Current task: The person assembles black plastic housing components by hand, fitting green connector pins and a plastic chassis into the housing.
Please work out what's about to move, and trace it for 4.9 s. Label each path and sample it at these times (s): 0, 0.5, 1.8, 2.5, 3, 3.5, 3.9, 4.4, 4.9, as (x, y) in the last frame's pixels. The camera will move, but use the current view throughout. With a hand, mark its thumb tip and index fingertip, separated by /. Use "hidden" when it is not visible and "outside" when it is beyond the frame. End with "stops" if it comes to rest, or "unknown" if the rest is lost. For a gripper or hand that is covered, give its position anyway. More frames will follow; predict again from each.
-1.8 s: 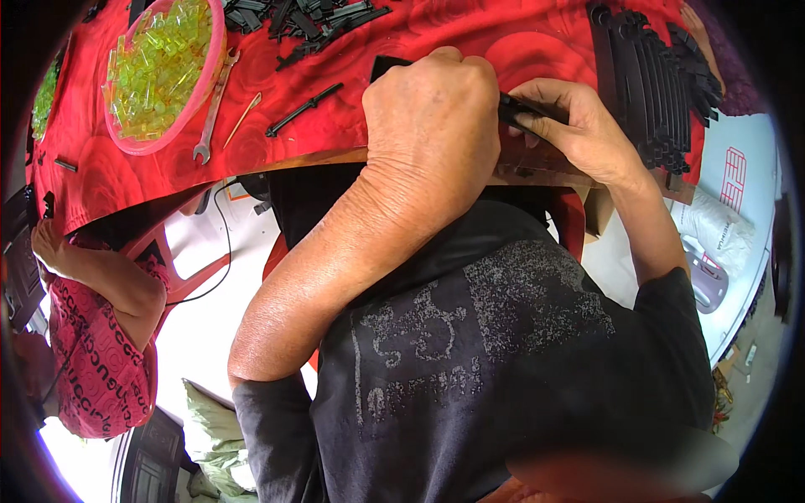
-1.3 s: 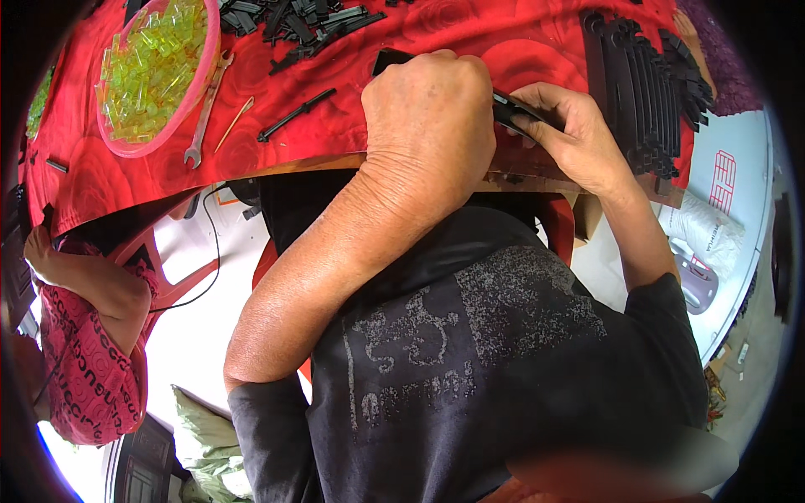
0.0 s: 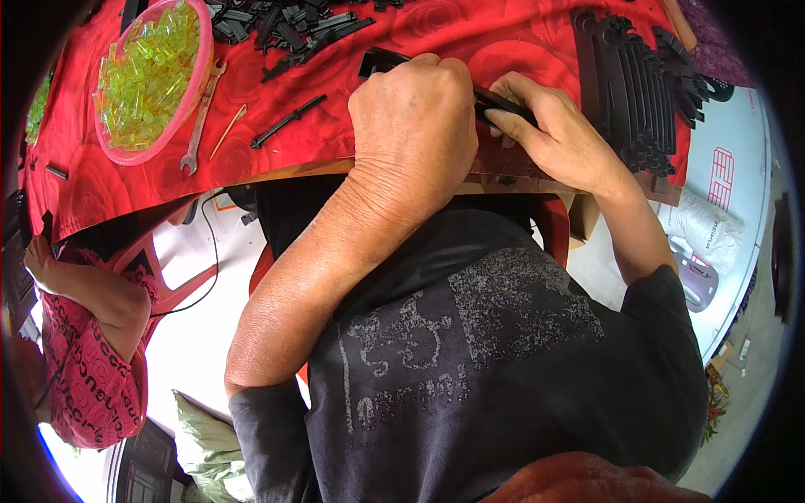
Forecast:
long black plastic housing: (453, 88) (445, 79) (445, 79) (446, 72) (487, 70) (501, 72) stops
left hand: (462, 99)/(444, 97) (464, 95)/(444, 93) (454, 105)/(443, 111) (449, 114)/(438, 108) (483, 98)/(463, 78) (502, 101)/(475, 67) (484, 83)/(432, 26) (501, 88)/(484, 58) (500, 83)/(483, 57)
right hand: (497, 115)/(488, 102) (487, 100)/(487, 87) (484, 104)/(478, 93) (479, 94)/(482, 93) (497, 93)/(492, 108) (502, 92)/(495, 93) (501, 95)/(501, 100) (499, 84)/(511, 40) (498, 84)/(502, 45)

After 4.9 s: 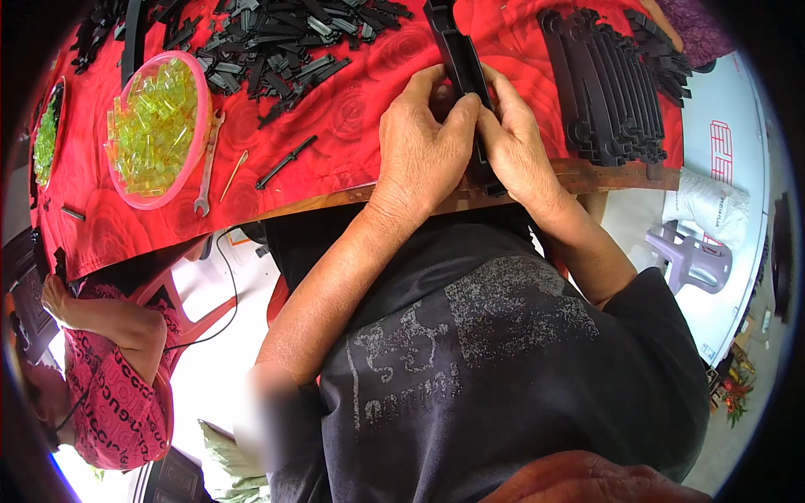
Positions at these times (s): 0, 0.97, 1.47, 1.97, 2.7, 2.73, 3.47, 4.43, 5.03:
long black plastic housing: (473, 91) (462, 113) (467, 110) (462, 105) (459, 101) (459, 101) (455, 103) (449, 110) (443, 107)
left hand: (467, 98)/(450, 76) (463, 121)/(448, 97) (468, 170)/(460, 113) (466, 167)/(458, 98) (463, 170)/(455, 84) (463, 170)/(455, 84) (460, 175)/(450, 84) (456, 174)/(444, 92) (446, 170)/(440, 94)
right hand: (467, 99)/(467, 60) (482, 72)/(455, 62) (487, 64)/(461, 58) (477, 64)/(455, 56) (474, 65)/(450, 56) (474, 65)/(450, 56) (468, 70)/(446, 57) (461, 78)/(440, 67) (459, 80)/(438, 66)

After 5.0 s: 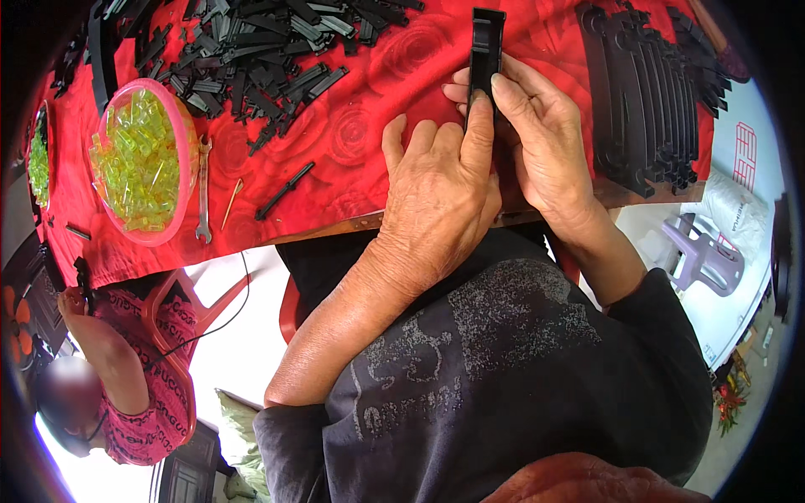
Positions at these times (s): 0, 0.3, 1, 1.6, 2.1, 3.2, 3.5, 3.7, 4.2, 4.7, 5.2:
long black plastic housing: (481, 108) (472, 107) (467, 118) (475, 122) (503, 137) (506, 148) (504, 149) (507, 148) (503, 158) (501, 167) (504, 171)
left hand: (481, 181)/(478, 92) (479, 181)/(474, 89) (448, 159)/(431, 125) (462, 147)/(469, 157) (487, 159)/(486, 175) (498, 157)/(505, 202) (492, 153)/(495, 179) (496, 160)/(475, 101) (489, 172)/(465, 105) (492, 171)/(472, 104) (496, 170)/(475, 101)
right hand: (502, 78)/(475, 55) (492, 75)/(465, 50) (486, 74)/(463, 53) (501, 90)/(483, 53) (588, 51)/(499, 26) (603, 78)/(512, 40) (596, 81)/(504, 44) (598, 93)/(510, 49) (583, 128)/(499, 63) (594, 168)/(496, 68) (590, 155)/(505, 73)

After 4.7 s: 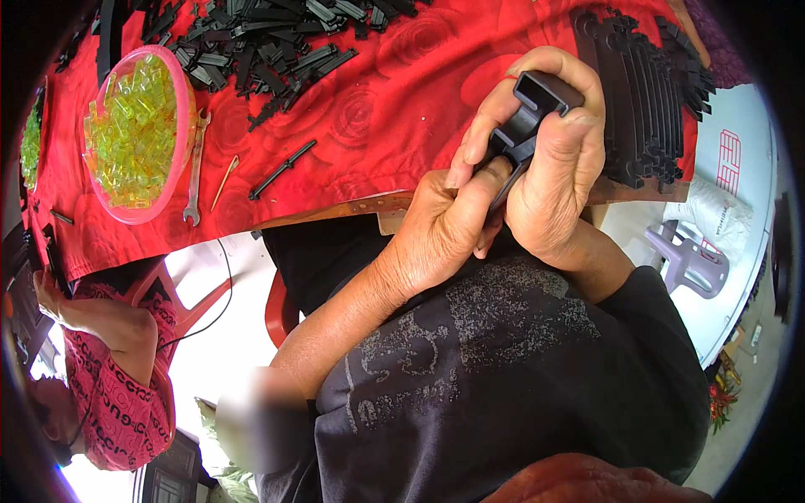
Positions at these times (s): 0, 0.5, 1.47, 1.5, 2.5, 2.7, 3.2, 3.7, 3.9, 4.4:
long black plastic housing: (508, 150) (510, 154) (514, 163) (514, 163) (521, 175) (521, 176) (522, 187) (527, 191) stops
left hand: (496, 158)/(475, 98) (500, 156)/(478, 95) (488, 192)/(498, 205) (487, 195)/(497, 205) (493, 209)/(493, 217) (493, 210)/(494, 219) (493, 217)/(498, 224) (500, 222)/(508, 222) (507, 216)/(507, 221) (514, 195)/(517, 210)
right hand: (603, 133)/(510, 57) (597, 126)/(515, 63) (613, 89)/(537, 50) (614, 88)/(540, 50) (645, 108)/(559, 53) (646, 111)/(558, 55) (653, 126)/(561, 64) (664, 143)/(568, 68) (663, 149)/(569, 68) (648, 166)/(549, 70)

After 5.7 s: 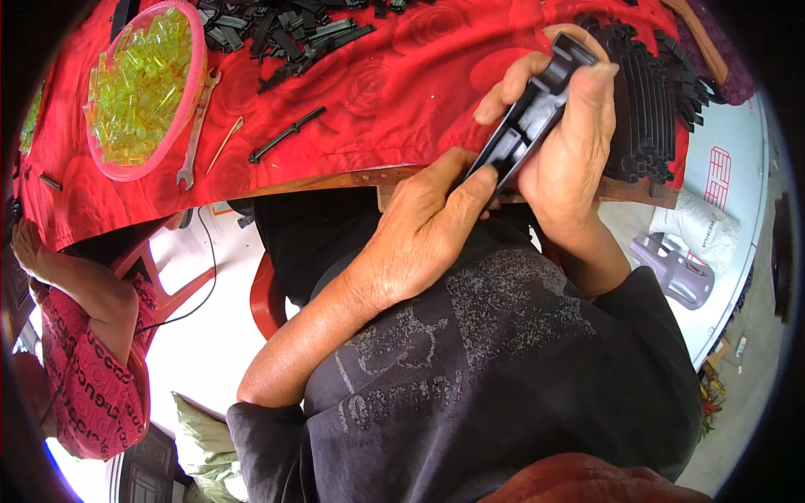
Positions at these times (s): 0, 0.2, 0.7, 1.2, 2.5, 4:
long black plastic housing: (517, 136) (519, 133) (515, 137) (522, 144) (411, 124) (427, 115)
left hand: (487, 173)/(490, 177) (481, 189)/(478, 182) (490, 196)/(483, 178) (496, 191)/(489, 181) (400, 149)/(395, 109) (391, 130)/(374, 132)
right hand: (616, 70)/(543, 29) (613, 61)/(547, 30) (597, 44)/(536, 22) (623, 63)/(553, 21) (521, 83)/(513, 61) (440, 130)/(442, 107)

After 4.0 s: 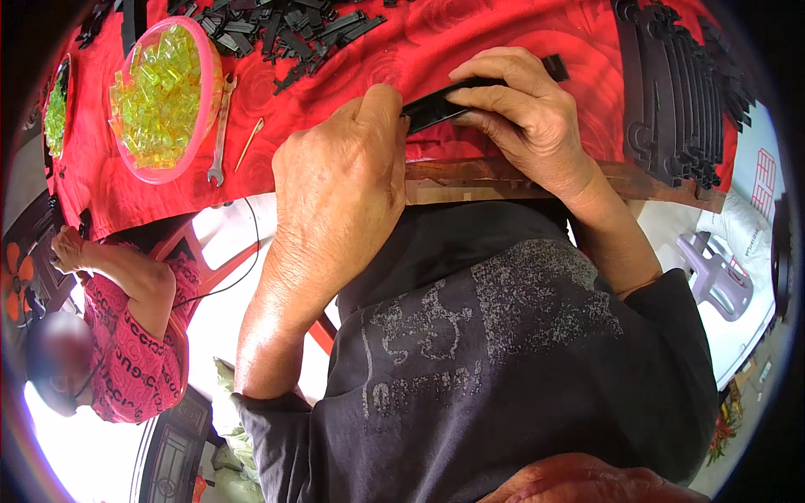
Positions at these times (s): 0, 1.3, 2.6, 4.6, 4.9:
left hand: (401, 126)/(381, 130) (403, 132)/(397, 124) (409, 120)/(392, 124) (416, 123)/(394, 128) (409, 127)/(399, 125)

